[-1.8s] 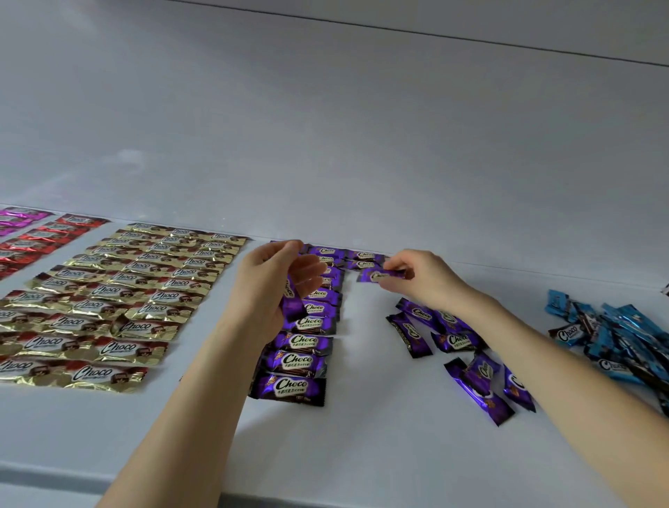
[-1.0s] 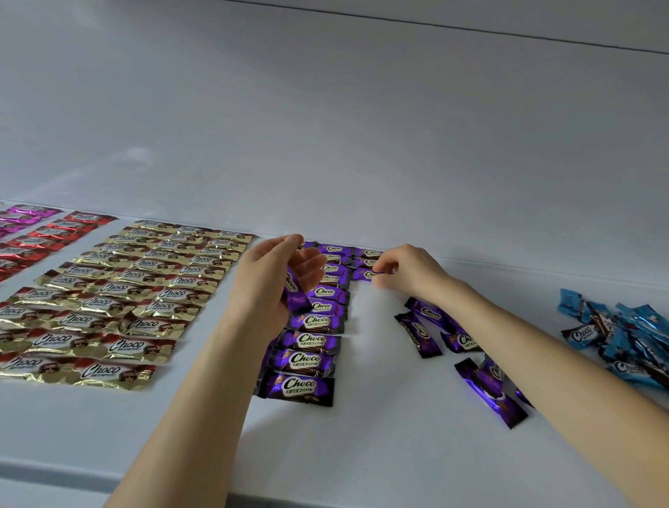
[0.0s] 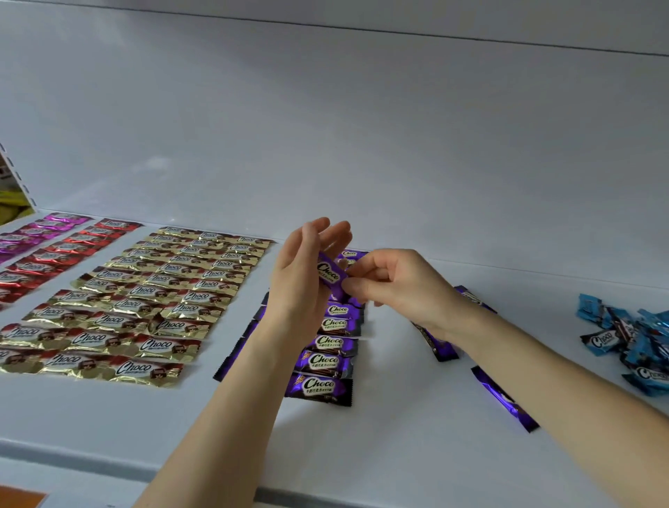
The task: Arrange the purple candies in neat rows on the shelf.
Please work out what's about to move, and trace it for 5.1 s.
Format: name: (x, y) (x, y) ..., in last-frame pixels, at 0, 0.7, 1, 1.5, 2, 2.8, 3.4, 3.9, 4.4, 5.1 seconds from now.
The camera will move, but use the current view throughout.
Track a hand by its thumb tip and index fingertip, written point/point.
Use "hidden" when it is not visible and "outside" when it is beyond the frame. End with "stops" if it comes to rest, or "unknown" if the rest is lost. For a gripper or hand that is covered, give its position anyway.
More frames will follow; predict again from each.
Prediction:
purple Choco candy: (331, 275) (410, 272) (388, 291) (381, 289) (381, 289) (387, 283) stops
purple Choco candy: hidden hidden hidden hidden hidden hidden hidden (486, 338) (449, 302) (429, 296)
bunch of purple candies: (443, 340) (443, 340) (443, 340) (443, 340) (443, 340) (443, 340) (487, 360) (438, 371) (394, 339) (357, 299)
left hand: (310, 222)/(335, 221) (400, 279)/(400, 276) (442, 410)/(416, 408) (438, 412)/(413, 410) (436, 413)/(413, 415) (534, 454)/(467, 320) (540, 409)/(513, 351) (471, 392)/(470, 365) (426, 344)/(426, 342) (387, 299)/(387, 305)
right hand: (340, 284)/(341, 277) (413, 278)/(411, 268) (398, 300)/(399, 291) (393, 296)/(390, 292) (393, 293)/(391, 288) (523, 316)/(493, 310) (535, 389)/(520, 356) (515, 360)/(505, 341) (472, 314)/(468, 304) (440, 304)/(443, 290)

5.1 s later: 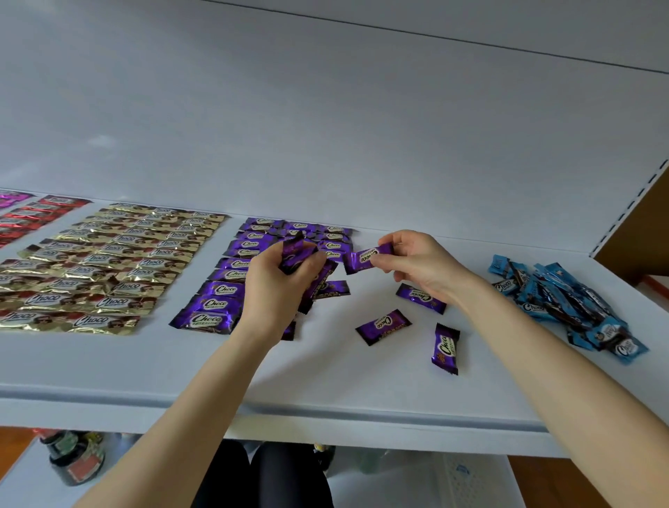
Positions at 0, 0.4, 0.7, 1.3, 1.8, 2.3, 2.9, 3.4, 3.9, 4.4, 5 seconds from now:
purple Choco candy: (367, 258) (331, 254) stops
purple Choco candy: (332, 289) (332, 289) (331, 284) (325, 265) stops
purple Choco candy: hidden hidden hidden hidden hidden hidden hidden (324, 238) (345, 239) (334, 291) (336, 286)
bunch of purple candies: (304, 262) (273, 233) (275, 221) (257, 227) (258, 229) (259, 231) (263, 232) (299, 221) (273, 223) (277, 235) (288, 230)
left hand: (321, 251)/(320, 255) (286, 219)/(288, 225) (281, 205)/(281, 212) (265, 211)/(265, 218) (267, 214)/(267, 219) (270, 216)/(270, 221) (276, 218)/(277, 222) (310, 208)/(313, 213) (284, 205)/(285, 208) (285, 213)/(281, 221) (291, 218)/(284, 223)
right hand: (371, 259)/(373, 247) (339, 276)/(343, 267) (344, 293)/(341, 283) (338, 271)/(340, 270) (339, 267)/(339, 265) (338, 267)/(340, 263) (338, 266)/(341, 260) (330, 236)/(325, 239) (360, 239)/(352, 228) (330, 307)/(345, 300) (342, 288)/(342, 285)

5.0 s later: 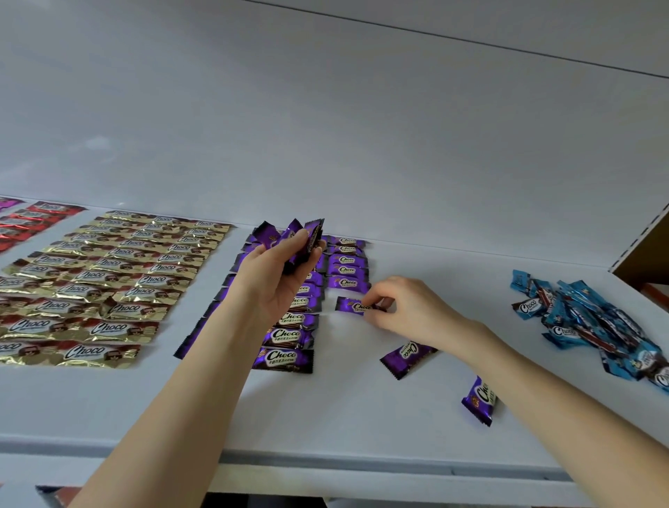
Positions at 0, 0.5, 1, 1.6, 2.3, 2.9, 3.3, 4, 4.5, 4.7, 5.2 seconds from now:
purple Choco candy: (353, 306) (344, 298) stops
purple Choco candy: hidden hidden hidden hidden (367, 250) (390, 280) (359, 328) (343, 311) stops
bunch of purple candies: (296, 240) (287, 238) (285, 239) (291, 241) (324, 256) (317, 253) (286, 238) (287, 238) (290, 238) (291, 239) (326, 252)
left hand: (308, 234)/(297, 237) (295, 229)/(301, 234) (292, 227)/(296, 233) (302, 240)/(298, 238) (354, 265)/(345, 259) (335, 256)/(328, 255) (305, 238)/(300, 235) (307, 249)/(300, 235) (313, 243)/(305, 235) (314, 241)/(290, 242) (348, 273)/(339, 263)
right hand: (361, 310)/(360, 305) (355, 300)/(349, 295) (359, 300)/(354, 298) (359, 298)/(353, 296) (371, 254)/(368, 244) (383, 262)/(368, 256) (360, 336)/(362, 325) (357, 314)/(350, 309) (356, 311)/(349, 306) (357, 312)/(350, 307) (376, 255)/(369, 259)

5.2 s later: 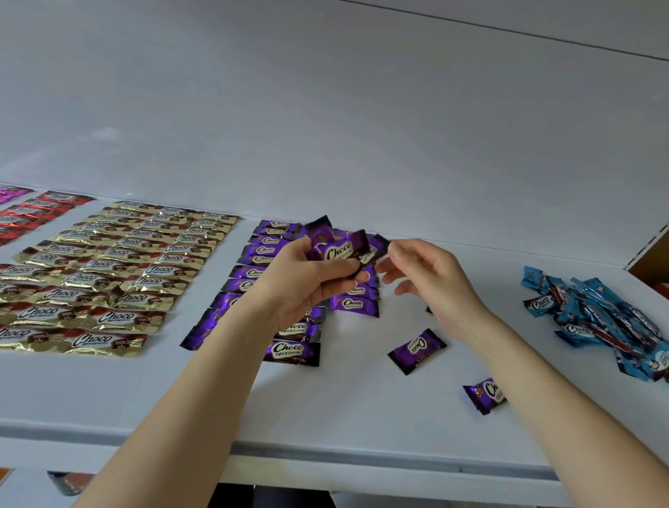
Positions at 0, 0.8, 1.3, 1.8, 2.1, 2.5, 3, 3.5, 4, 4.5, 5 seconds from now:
purple Choco candy: (373, 249) (379, 257) (355, 331) (351, 320) (350, 317) (351, 319) (352, 331) stops
purple Choco candy: (341, 249) (336, 242) (311, 220) (308, 225) (309, 225) (322, 232) (362, 271) (366, 314) (355, 341) (349, 337) (350, 337)
purple Choco candy: hidden hidden hidden hidden hidden hidden (308, 259) (282, 298) (248, 302) (257, 304) (289, 301)
bunch of purple candies: (334, 244) (331, 242) (301, 229) (300, 233) (300, 234) (307, 232) hidden hidden hidden hidden hidden
left hand: (356, 266)/(348, 256) (354, 256)/(349, 254) (328, 228)/(325, 237) (317, 228)/(326, 237) (315, 231)/(325, 236) (316, 234)/(327, 240) (350, 262)/(351, 277) (325, 302)/(335, 312) (267, 316)/(276, 310) (260, 303)/(278, 318) (274, 311)/(288, 313)
right hand: (385, 248)/(379, 253) (385, 262)/(387, 245) (362, 336)/(367, 325) (357, 326)/(366, 318) (354, 323)/(364, 316) (355, 325)/(367, 316) (381, 254)/(377, 252) (363, 331)/(363, 301) (358, 346)/(356, 327) (357, 338)/(354, 326) (359, 336)/(358, 324)

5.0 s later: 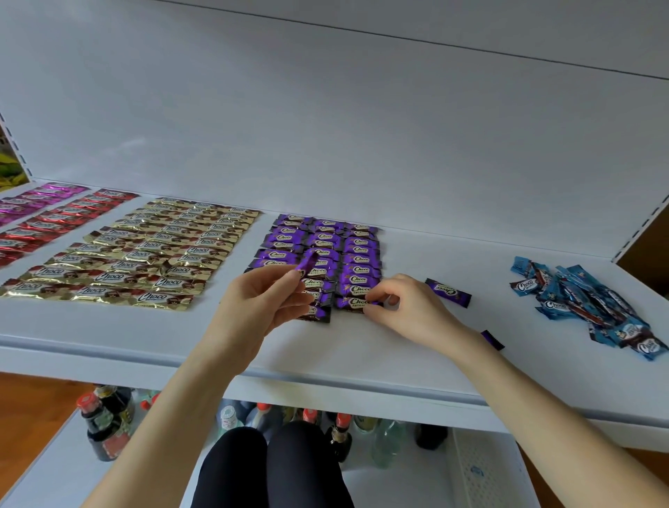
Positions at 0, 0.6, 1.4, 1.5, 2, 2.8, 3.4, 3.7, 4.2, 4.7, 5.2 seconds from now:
purple Choco candy: (307, 263) (344, 283) (366, 323) (365, 325) (358, 319) stops
purple Choco candy: (403, 319) (403, 319) (403, 319) (403, 319) (403, 319) (403, 319) (447, 335) (473, 331) (414, 299) (278, 336) (238, 363)
purple Choco candy: (492, 340) (492, 340) (492, 340) (492, 340) (492, 340) (492, 340) (492, 340) (503, 348) (450, 322) (281, 340) (226, 359)
purple Choco candy: (448, 292) (448, 292) (448, 292) (448, 292) (448, 292) (464, 308) (475, 320) (501, 333) (484, 314) (331, 352) (290, 352)
left hand: (295, 273)/(306, 274) (325, 287)/(330, 274) (332, 356)/(321, 357) (334, 356)/(322, 357) (333, 356)/(321, 356) (332, 358)/(320, 357) (475, 338)/(423, 320) (496, 349)/(456, 332) (437, 330)/(437, 326) (309, 342)/(312, 347) (276, 371)/(279, 368)
right hand: (363, 303)/(362, 295) (363, 279)/(361, 265) (368, 314)/(363, 314) (367, 317)/(365, 312) (361, 321)/(361, 317) (390, 302)/(386, 302) (454, 318)/(450, 316) (486, 326)/(493, 322) (490, 307)/(488, 306) (344, 349)/(337, 342) (290, 357)/(286, 337)

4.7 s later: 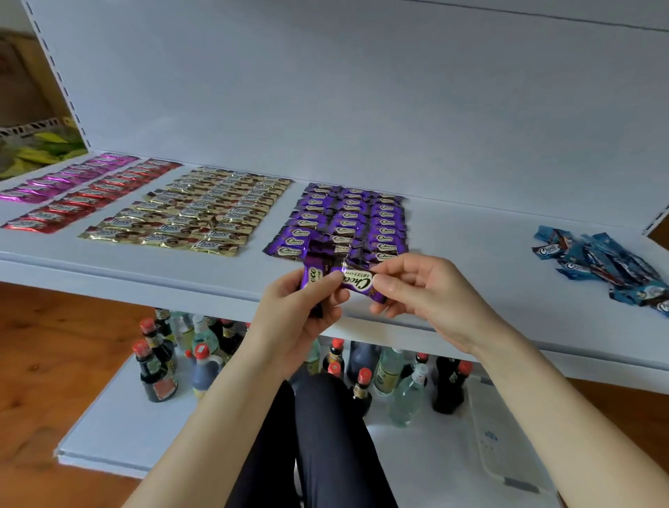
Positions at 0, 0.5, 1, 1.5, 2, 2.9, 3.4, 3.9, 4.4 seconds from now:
purple Choco candy: (315, 272) (282, 294) (267, 272) (209, 267) (197, 283) (202, 287) (242, 286) (243, 293) (237, 295)
purple Choco candy: (324, 256) (282, 271) (261, 253) (202, 278) (195, 284) (204, 285) (264, 279) (323, 277) (323, 275)
purple Choco candy: (362, 281) (326, 280) (303, 283) (285, 280) (274, 267) stops
left hand: (342, 275)/(345, 278) (314, 297)/(316, 296) (295, 276)/(293, 274) (210, 273)/(227, 272) (201, 281)/(218, 280) (216, 292)/(223, 284) (258, 287)/(274, 285) (248, 286)/(265, 283) (242, 287)/(258, 285)
right hand: (372, 281)/(366, 274) (327, 284)/(322, 271) (306, 280)/(310, 269) (296, 276)/(295, 259) (285, 268)/(282, 262) (294, 260)/(290, 251) (293, 269)/(289, 262) (335, 285)/(334, 272) (337, 279)/(333, 279)

